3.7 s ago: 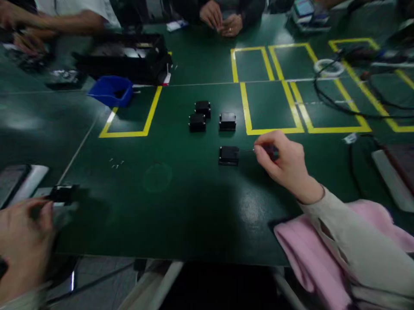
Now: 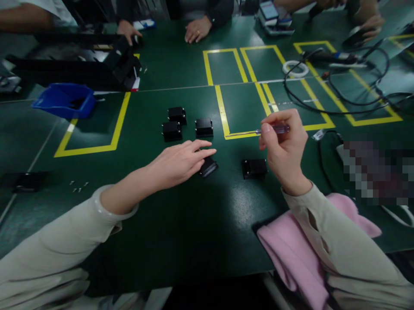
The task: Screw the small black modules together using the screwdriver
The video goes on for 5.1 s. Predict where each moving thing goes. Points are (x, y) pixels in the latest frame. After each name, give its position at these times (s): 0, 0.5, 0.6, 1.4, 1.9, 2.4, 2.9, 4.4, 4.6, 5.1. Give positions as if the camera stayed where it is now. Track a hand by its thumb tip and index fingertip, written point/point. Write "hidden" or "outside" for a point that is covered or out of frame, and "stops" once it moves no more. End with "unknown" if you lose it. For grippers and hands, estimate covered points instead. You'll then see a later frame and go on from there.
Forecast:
purple-handled screwdriver: (259, 132) (257, 130) (255, 130) (235, 140) (234, 140) (233, 140) (235, 142) (230, 155) stops
small black module: (171, 131) (171, 131) (171, 131) (172, 127) (181, 141) stops
small black module: (177, 115) (177, 115) (177, 115) (177, 115) (177, 115) (180, 117) (177, 127) stops
left hand: (203, 161)/(216, 153) (186, 160)/(214, 163) (188, 162)/(212, 162) (182, 146)/(183, 139) (178, 146)/(184, 135) (182, 117)/(185, 108) (202, 163)/(204, 151) (211, 177)/(213, 162) stops
right hand: (262, 125)/(259, 124) (261, 119)/(263, 126) (258, 119)/(260, 126) (238, 132)/(240, 139) (234, 138)/(240, 138) (235, 137)/(239, 137) (234, 135)/(236, 136) (226, 151)/(229, 153) (225, 151)/(229, 152) (218, 149)/(235, 157)

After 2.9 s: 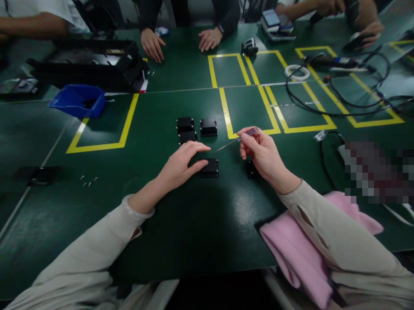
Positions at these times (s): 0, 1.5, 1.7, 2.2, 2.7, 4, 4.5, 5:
purple-handled screwdriver: (239, 139) (235, 151) (235, 151) (235, 153) (235, 151) (234, 158) (238, 158) (241, 158)
left hand: (207, 160)/(209, 150) (215, 174)/(217, 160) (215, 174)/(217, 160) (217, 174)/(218, 160) (217, 174)/(219, 160) (213, 171)/(216, 158) (212, 171)/(220, 157) (218, 171)/(219, 157)
right hand: (239, 133)/(240, 135) (231, 147)/(234, 149) (230, 147)/(233, 149) (223, 146)/(239, 154) (228, 146)/(234, 144) (230, 155)/(232, 153) (231, 151)/(242, 156) (231, 151)/(246, 156)

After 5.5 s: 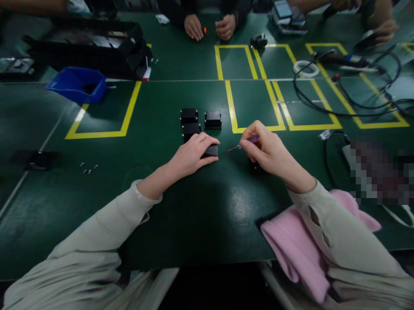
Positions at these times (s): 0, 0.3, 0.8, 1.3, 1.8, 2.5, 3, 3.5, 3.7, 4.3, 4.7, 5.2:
left hand: (217, 158)/(218, 146) (214, 159)/(215, 146) (213, 159)/(212, 146) (213, 160)/(212, 146) (213, 160)/(212, 147) (213, 160)/(212, 147) (214, 159)/(212, 147) (213, 159)/(212, 147) (213, 159)/(210, 147) stops

